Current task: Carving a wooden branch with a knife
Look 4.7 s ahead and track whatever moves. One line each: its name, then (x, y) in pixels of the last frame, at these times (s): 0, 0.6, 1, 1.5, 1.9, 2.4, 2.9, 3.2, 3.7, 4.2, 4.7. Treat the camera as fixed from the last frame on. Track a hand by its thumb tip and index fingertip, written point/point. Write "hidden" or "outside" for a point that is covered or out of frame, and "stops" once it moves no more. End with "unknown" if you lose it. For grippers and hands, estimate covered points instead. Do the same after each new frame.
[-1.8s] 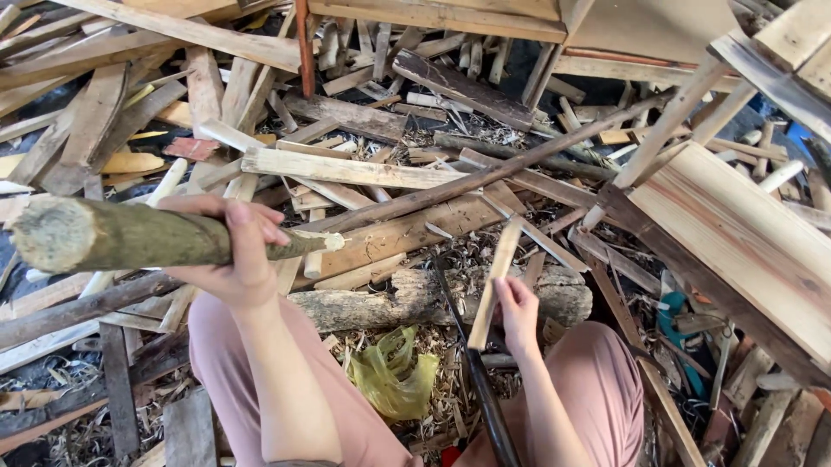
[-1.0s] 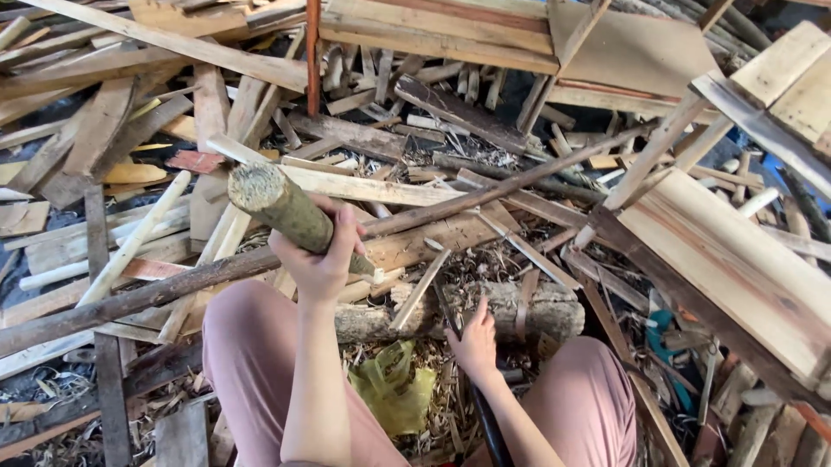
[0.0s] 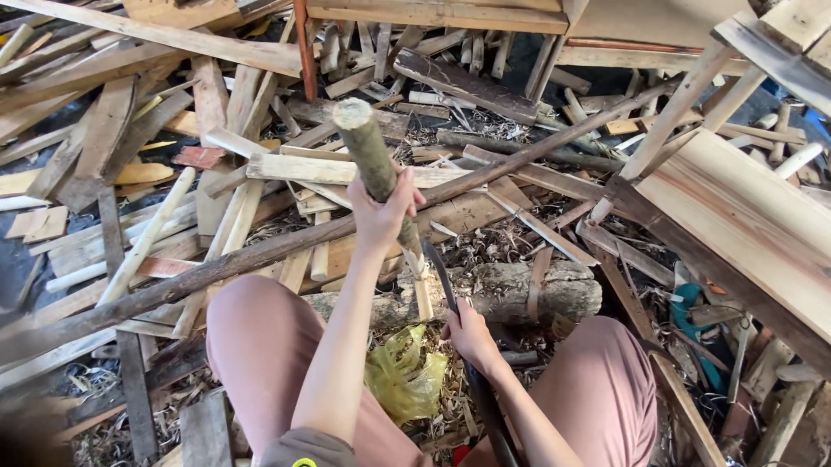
bark-covered branch with carved end: (384, 188) (343, 187) (321, 198) (310, 194) (350, 196) (376, 227) (383, 241) (378, 231) (360, 225) (342, 221) (361, 194)
long-handled hooked knife: (467, 350) (449, 341) (449, 348) (456, 348) (477, 351) (454, 316) (470, 316) (498, 327) (494, 337) (491, 341) (474, 335)
short thin pale wood slat: (421, 279) (421, 279) (421, 279) (421, 279) (421, 279) (421, 279) (421, 279) (440, 273) stops
left hand: (412, 170)/(408, 174) (367, 178)/(358, 177) (338, 187)/(323, 179) (311, 171)/(303, 172) (370, 181)/(359, 182) (400, 212)/(392, 224) (416, 237)/(404, 247) (403, 214)/(395, 223) (376, 203)/(369, 215) (358, 197)/(350, 209) (385, 172)/(380, 181)
right hand: (450, 315)/(445, 309) (431, 313)/(428, 311) (438, 320)/(437, 327) (449, 332)/(455, 318) (476, 334)/(472, 323) (442, 292)/(440, 286) (449, 294)/(444, 295) (484, 303)/(480, 306) (480, 315)/(480, 318) (477, 320)/(476, 324) (461, 306)/(459, 311)

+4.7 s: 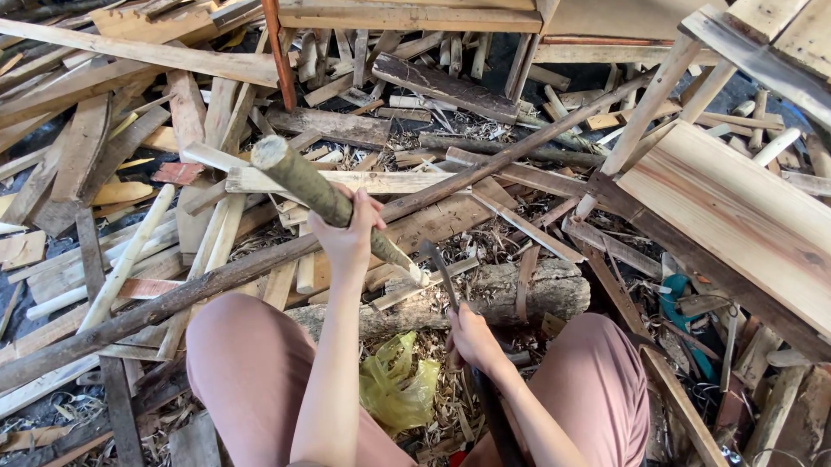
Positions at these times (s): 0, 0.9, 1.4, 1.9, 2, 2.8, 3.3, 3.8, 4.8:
bark-covered branch with carved end: (340, 211) (340, 174) (324, 181) (316, 180) (300, 180) (307, 208) (317, 205) (322, 209) (334, 199)
long-handled hooked knife: (467, 344) (454, 349) (450, 351) (446, 348) (450, 339) (447, 351) (441, 342) (448, 342) (440, 344)
left hand: (363, 188)/(359, 198) (356, 151)/(344, 153) (337, 155)/(326, 150) (316, 154)/(294, 145) (298, 154)/(284, 153) (302, 184)/(290, 179) (318, 189)/(307, 180) (333, 188)/(322, 187) (334, 172)/(328, 184)
right hand: (451, 316)/(450, 320) (439, 325)/(440, 336) (447, 332)/(453, 312) (439, 328)/(441, 323) (450, 331)/(448, 318) (443, 328)/(457, 324) (430, 321)/(445, 312) (433, 321)/(437, 325) (427, 320)/(428, 323)

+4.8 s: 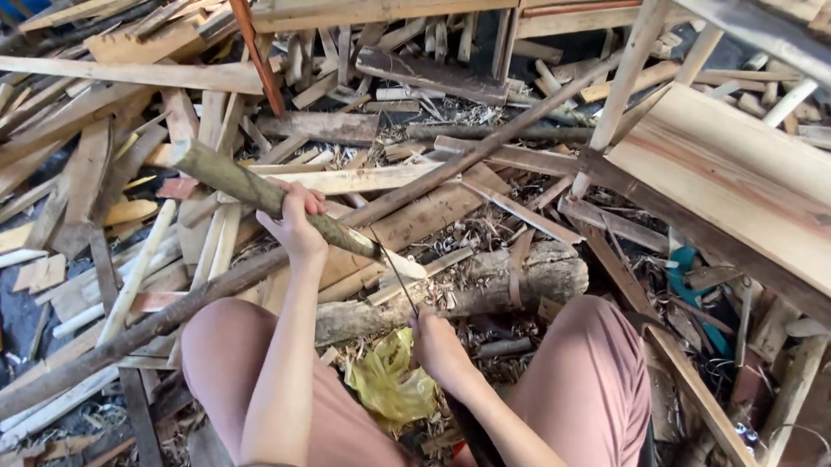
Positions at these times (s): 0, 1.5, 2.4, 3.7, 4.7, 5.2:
bark-covered branch with carved end: (301, 213) (293, 200) (287, 210) (294, 192) (298, 202) (297, 202)
long-handled hooked knife: (432, 345) (436, 335) (437, 346) (449, 343) (455, 342) (445, 341)
left hand: (298, 185)/(293, 198) (296, 174)/(302, 198) (281, 179)/(289, 204) (298, 170)/(296, 191) (292, 179)/(298, 200) (288, 178)/(291, 192)
right hand: (416, 323)/(420, 325) (418, 315)/(419, 324) (416, 322)/(418, 335) (425, 324)/(427, 328) (447, 332)/(448, 335) (426, 324)/(428, 329)

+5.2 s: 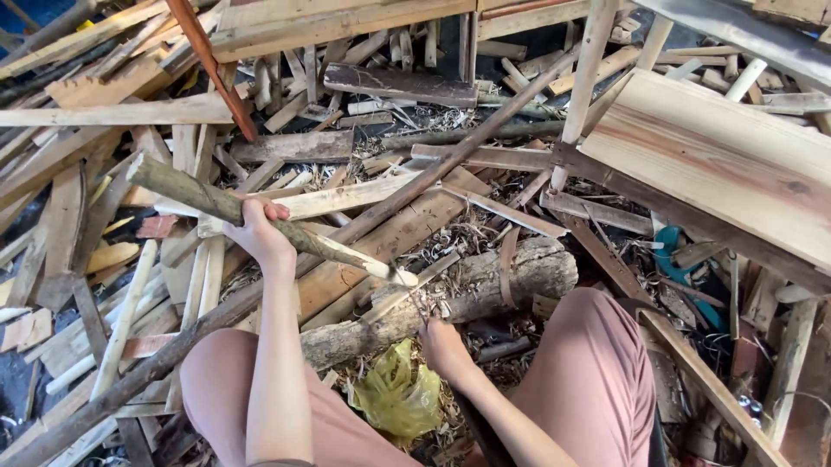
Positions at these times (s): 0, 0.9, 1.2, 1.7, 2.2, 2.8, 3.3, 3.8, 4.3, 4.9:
bark-covered branch with carved end: (270, 224) (270, 229) (274, 222) (277, 229) (280, 224) (257, 244) (228, 298) (269, 270) (233, 245) (274, 234)
long-handled hooked knife: (439, 348) (450, 349) (450, 339) (456, 346) (453, 344) (455, 335) (454, 386) (454, 386) (476, 354) (471, 349)
left hand: (259, 200)/(263, 215) (253, 204)/(249, 203) (276, 202)/(271, 209) (271, 206)/(267, 216) (279, 202)/(261, 204) (241, 217)/(233, 225) (85, 284)/(92, 279) (159, 226)/(174, 231) (215, 212)/(210, 225) (279, 207)/(276, 209)
right hand: (418, 333)/(422, 337) (433, 332)/(441, 343) (429, 329)/(436, 339) (435, 333)/(439, 342) (436, 333)/(442, 337) (444, 319)/(449, 326) (434, 307)/(411, 279) (420, 323)/(425, 277) (447, 338)/(459, 315) (455, 328)/(457, 325)

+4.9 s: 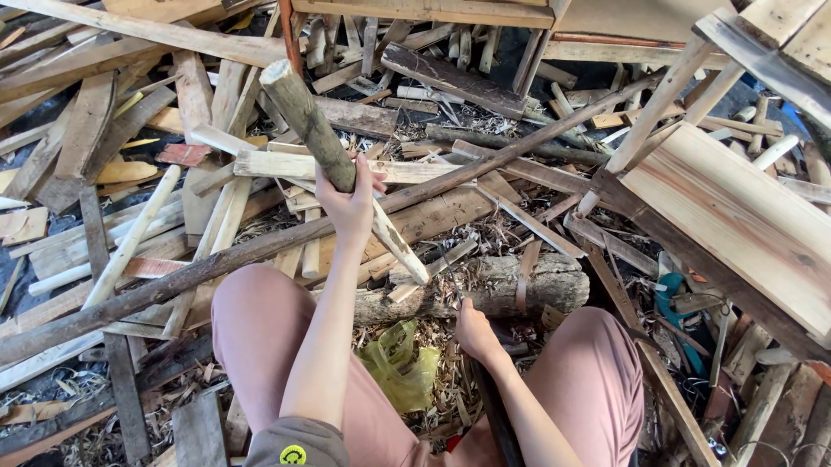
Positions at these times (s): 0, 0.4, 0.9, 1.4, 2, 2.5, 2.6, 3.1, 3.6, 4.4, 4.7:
bark-covered branch with carved end: (348, 178) (343, 177) (367, 163) (352, 149) (342, 165) (343, 178) (343, 173) (342, 184) (303, 210) (314, 236) (280, 202)
long-handled hooked knife: (470, 337) (468, 336) (458, 338) (448, 331) (453, 327) (458, 333) (462, 330) (455, 327) (473, 329) (482, 335) (479, 335)
left hand: (360, 154)/(355, 155) (355, 157)/(352, 159) (377, 138)/(360, 124) (369, 138)/(344, 124) (353, 148)/(338, 140) (351, 152)/(337, 145) (349, 153)/(341, 154) (359, 168)/(351, 172) (217, 173)/(219, 192) (201, 181)/(203, 191) (237, 170)/(237, 190)
right hand: (461, 314)/(462, 312) (456, 316)/(461, 316) (443, 300)/(436, 297) (437, 309)/(444, 314) (446, 304)/(448, 298) (459, 319)/(460, 303) (456, 319)/(458, 300) (451, 310)/(454, 303) (461, 302)/(471, 308) (461, 313)/(477, 313) (460, 313)/(471, 316)

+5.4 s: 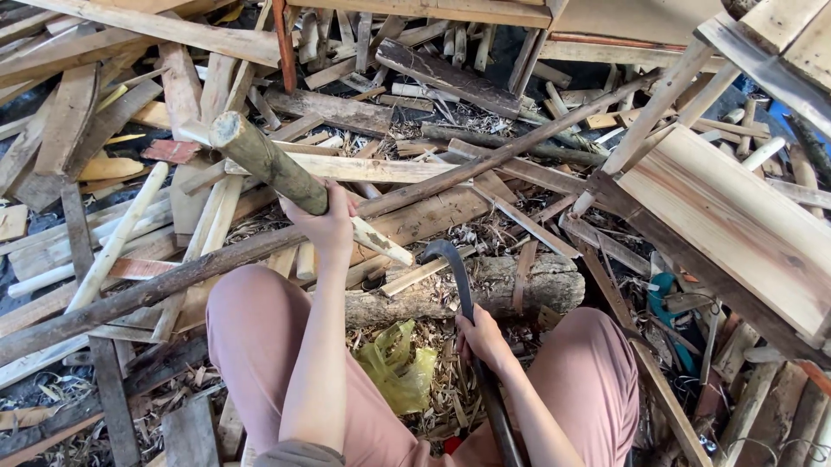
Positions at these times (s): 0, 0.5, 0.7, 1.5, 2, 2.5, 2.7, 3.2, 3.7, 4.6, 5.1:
bark-covered branch with carved end: (316, 197) (330, 202) (329, 203) (350, 189) (356, 191) (355, 182) (354, 180) (358, 176) (337, 170) (336, 187) (344, 193)
long-handled hooked knife: (476, 342) (479, 341) (476, 339) (478, 352) (473, 351) (447, 335) (446, 333) (438, 331) (445, 340) (453, 336) (458, 343)
left hand: (332, 181)/(329, 193) (347, 187)/(346, 199) (346, 185)/(348, 198) (371, 174)/(371, 188) (378, 173)/(381, 187) (384, 163)/(357, 155) (375, 160)/(354, 153) (378, 157)/(365, 160) (353, 160)/(316, 150) (348, 172)/(309, 155) (353, 171)/(317, 155)
right hand: (461, 320)/(459, 326) (462, 319)/(461, 327) (461, 320)/(461, 327) (461, 321)/(466, 328) (460, 320)/(464, 325) (430, 309)/(429, 310) (431, 307)/(431, 302) (431, 320)/(428, 304) (436, 317)/(437, 312) (446, 323)/(450, 312) (458, 331)/(459, 310)

